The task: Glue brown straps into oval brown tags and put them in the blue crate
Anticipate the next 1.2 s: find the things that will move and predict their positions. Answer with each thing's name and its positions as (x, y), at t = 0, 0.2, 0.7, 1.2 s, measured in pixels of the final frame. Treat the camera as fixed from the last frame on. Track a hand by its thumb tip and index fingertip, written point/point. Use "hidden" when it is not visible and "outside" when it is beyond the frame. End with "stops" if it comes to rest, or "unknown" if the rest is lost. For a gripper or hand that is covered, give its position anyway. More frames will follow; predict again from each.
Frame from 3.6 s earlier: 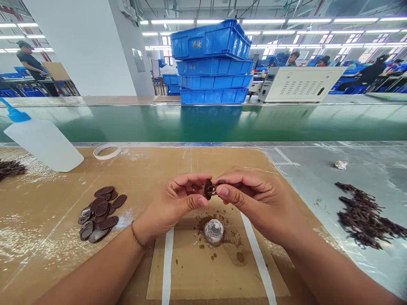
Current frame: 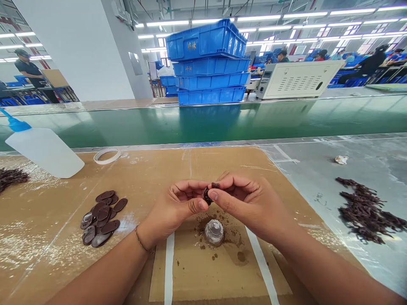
right hand: (206, 197)/(213, 199) (207, 197)/(214, 199) (207, 196)/(211, 197) (221, 173)/(216, 194)

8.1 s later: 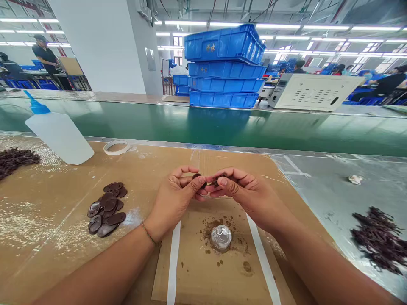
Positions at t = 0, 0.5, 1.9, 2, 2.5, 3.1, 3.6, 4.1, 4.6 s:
oval brown tag: (199, 180) (207, 184) (190, 165) (190, 165) (190, 165) (192, 166) (196, 169) stops
brown strap piece: (216, 182) (220, 181) (219, 223) (220, 222) (221, 219) (223, 219) (228, 217) (226, 215) (224, 224)
left hand: (210, 175)/(200, 171) (212, 186)/(214, 173) (198, 175)/(192, 161) (198, 175)/(192, 161) (197, 175)/(193, 161) (198, 175)/(194, 162) (202, 179)/(197, 160) stops
right hand: (217, 178)/(211, 181) (223, 176)/(215, 177) (217, 227)/(217, 237) (216, 227)/(218, 238) (219, 226)/(221, 236) (221, 224)/(225, 232) (222, 213)/(224, 220) (221, 221)/(224, 223) (219, 228)/(223, 235)

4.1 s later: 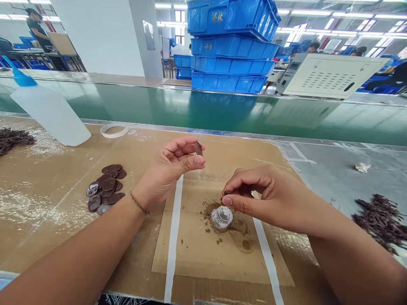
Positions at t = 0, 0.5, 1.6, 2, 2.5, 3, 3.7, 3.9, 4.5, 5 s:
oval brown tag: (199, 150) (197, 148) (218, 168) (221, 173) (222, 175) (218, 175) (218, 179) stops
brown strap piece: (228, 196) (225, 205) (244, 165) (238, 170) (233, 172) (229, 171) (228, 170) stops
left hand: (205, 159)/(200, 141) (206, 157)/(200, 141) (221, 181)/(221, 157) (226, 189)/(225, 162) (228, 194)/(226, 165) (226, 192)/(221, 164) (224, 188)/(221, 169) stops
right hand: (222, 202)/(225, 204) (219, 208)/(223, 215) (247, 161)/(239, 161) (237, 169)/(233, 172) (228, 175)/(225, 172) (222, 177)/(224, 178) (219, 178)/(226, 185) (220, 174)/(224, 185) stops

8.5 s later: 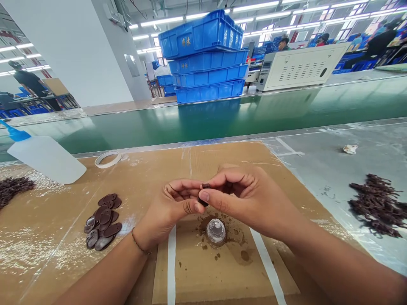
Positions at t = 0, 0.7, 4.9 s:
oval brown tag: (203, 200) (201, 192) outside
brown strap piece: (206, 187) (205, 187) outside
right hand: (200, 194)/(201, 200) (209, 176)/(208, 190) outside

